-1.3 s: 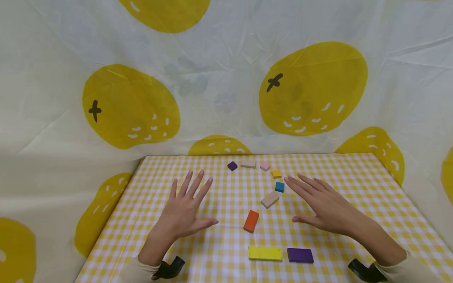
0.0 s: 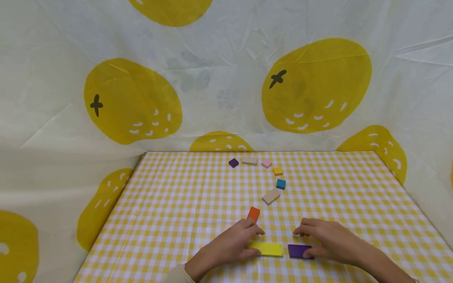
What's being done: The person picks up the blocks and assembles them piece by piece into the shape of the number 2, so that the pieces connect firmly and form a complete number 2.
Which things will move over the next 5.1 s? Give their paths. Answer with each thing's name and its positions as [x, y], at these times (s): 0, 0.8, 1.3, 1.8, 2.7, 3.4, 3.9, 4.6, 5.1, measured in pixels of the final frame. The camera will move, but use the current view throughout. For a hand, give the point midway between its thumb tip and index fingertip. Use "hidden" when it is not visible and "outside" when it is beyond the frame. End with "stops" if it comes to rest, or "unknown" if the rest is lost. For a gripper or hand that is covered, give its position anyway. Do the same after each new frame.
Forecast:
long yellow block: [266, 249] [267, 249] [269, 244] [271, 241] [275, 233] [274, 231] [272, 230] [271, 230] [266, 229]
purple rectangular block: [301, 252] [299, 250] [295, 244] [297, 240] [297, 233] [296, 231] [294, 229] stops
left hand: [267, 246] [270, 252] [272, 247] [273, 244] [275, 233] stops
right hand: [304, 248] [300, 255] [296, 248] [292, 244] [292, 237] [290, 235] [288, 233] stops

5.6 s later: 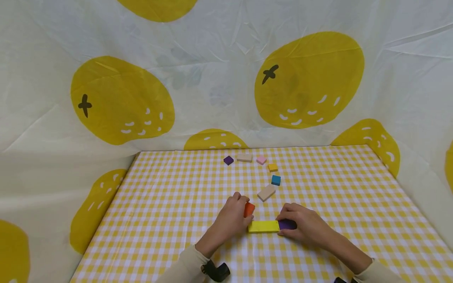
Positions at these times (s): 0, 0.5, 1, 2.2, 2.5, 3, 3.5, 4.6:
orange rectangular block: [248, 211] [248, 209] [250, 208] [258, 208] stops
left hand: [256, 209] [254, 210] [258, 209] [266, 210] [267, 210] [266, 211] [267, 210] [283, 229]
right hand: [282, 229] [282, 229] [281, 229] [280, 229] [280, 229] [280, 229] [280, 229] [291, 215]

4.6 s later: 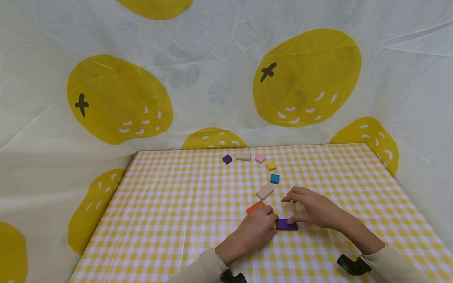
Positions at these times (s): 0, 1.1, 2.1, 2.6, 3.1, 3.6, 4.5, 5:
right hand: [290, 213] [269, 194] [271, 200] [272, 200] [272, 200] [274, 197] [280, 184] [280, 183]

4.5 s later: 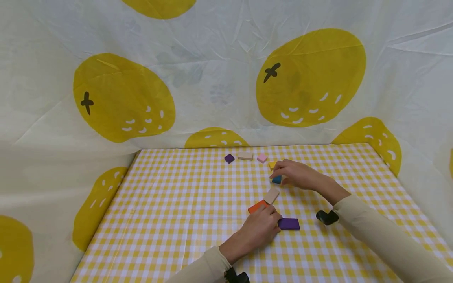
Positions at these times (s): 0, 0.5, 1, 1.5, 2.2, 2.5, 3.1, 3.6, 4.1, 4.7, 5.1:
right hand: [282, 183] [282, 182] [281, 183] [280, 186] [281, 189] [281, 189] [281, 189] [281, 178] [279, 165] stops

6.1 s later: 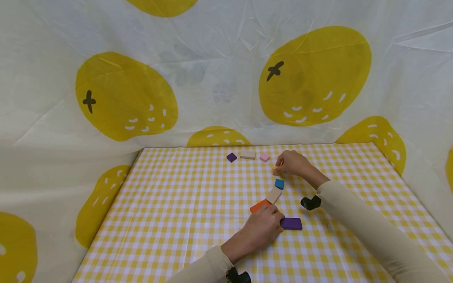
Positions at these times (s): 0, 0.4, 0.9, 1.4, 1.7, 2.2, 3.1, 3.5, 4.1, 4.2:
right hand: [281, 171] [281, 173] [282, 174] [282, 175] [283, 176] [283, 176] [280, 166] [275, 157] [268, 155] [267, 156]

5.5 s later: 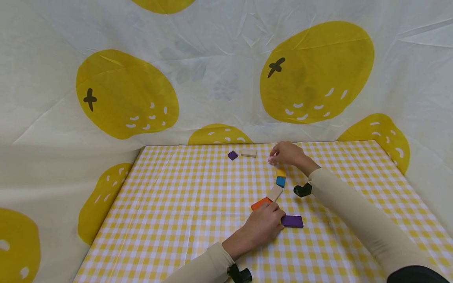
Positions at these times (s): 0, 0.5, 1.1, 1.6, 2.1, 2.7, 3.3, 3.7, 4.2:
right hand: [274, 160] [277, 163] [279, 164] [280, 165] [281, 166] [280, 165] [280, 164] [273, 156] [262, 151]

